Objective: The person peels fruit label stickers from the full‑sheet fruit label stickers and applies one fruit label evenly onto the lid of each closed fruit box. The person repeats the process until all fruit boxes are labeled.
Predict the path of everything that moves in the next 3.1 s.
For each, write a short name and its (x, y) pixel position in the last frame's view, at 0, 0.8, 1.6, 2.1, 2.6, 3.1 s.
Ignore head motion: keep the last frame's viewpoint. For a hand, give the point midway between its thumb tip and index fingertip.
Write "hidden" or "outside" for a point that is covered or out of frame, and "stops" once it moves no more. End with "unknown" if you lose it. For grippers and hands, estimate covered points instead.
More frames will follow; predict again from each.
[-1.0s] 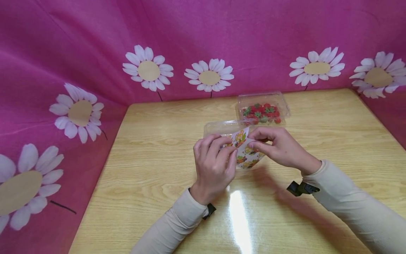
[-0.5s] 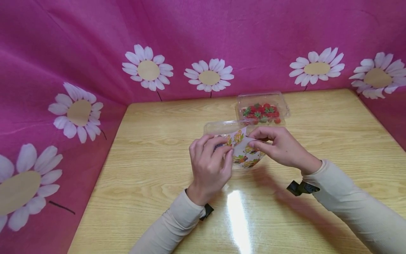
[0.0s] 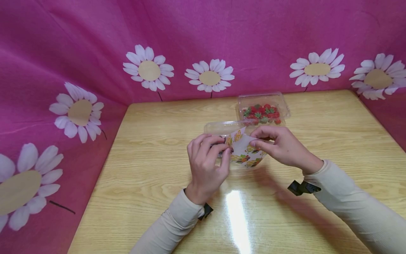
white sheet of fruit label stickers: (246, 150) (247, 150) (250, 148) (250, 147) (261, 143) (290, 135)
colorful fruit label sticker: (233, 139) (231, 138) (225, 140) (223, 139) (220, 139) (219, 138)
left hand: (230, 147) (224, 145) (219, 144) (217, 143) (215, 143) (213, 143)
right hand: (250, 142) (252, 142) (255, 142) (257, 140) (268, 136) (298, 126)

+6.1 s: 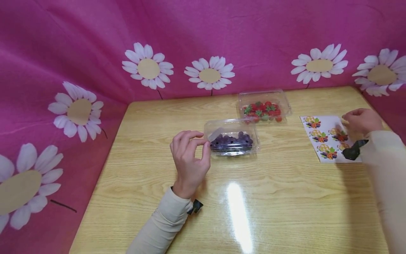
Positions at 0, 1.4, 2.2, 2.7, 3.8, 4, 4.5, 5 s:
colorful fruit label sticker: (214, 135) (212, 132) (217, 131) (222, 130) (229, 131) (230, 134) (231, 135) (233, 141)
left hand: (209, 141) (208, 139) (215, 138) (219, 137) (227, 141) (228, 142) (222, 137) (223, 145)
right hand: (343, 117) (302, 109) (261, 128) (244, 133) (236, 137) (237, 137) (239, 138) (240, 141)

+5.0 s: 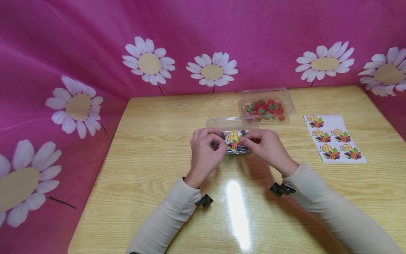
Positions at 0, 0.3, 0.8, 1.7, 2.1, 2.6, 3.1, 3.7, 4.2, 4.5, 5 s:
colorful fruit label sticker: (235, 140) (234, 139) (235, 134) (232, 116) (234, 116) (235, 132) (234, 130) stops
left hand: (225, 144) (226, 143) (226, 138) (224, 118) (225, 119) (224, 132) stops
right hand: (242, 140) (242, 136) (243, 133) (242, 118) (244, 118) (247, 131) (246, 131) (244, 130) stops

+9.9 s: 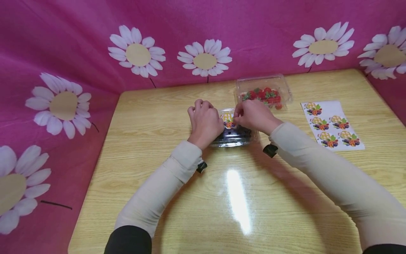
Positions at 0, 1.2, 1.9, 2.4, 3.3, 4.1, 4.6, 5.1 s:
left hand: (219, 122) (229, 124) (229, 128) (228, 126) (228, 130) (227, 129) (225, 126) (226, 125)

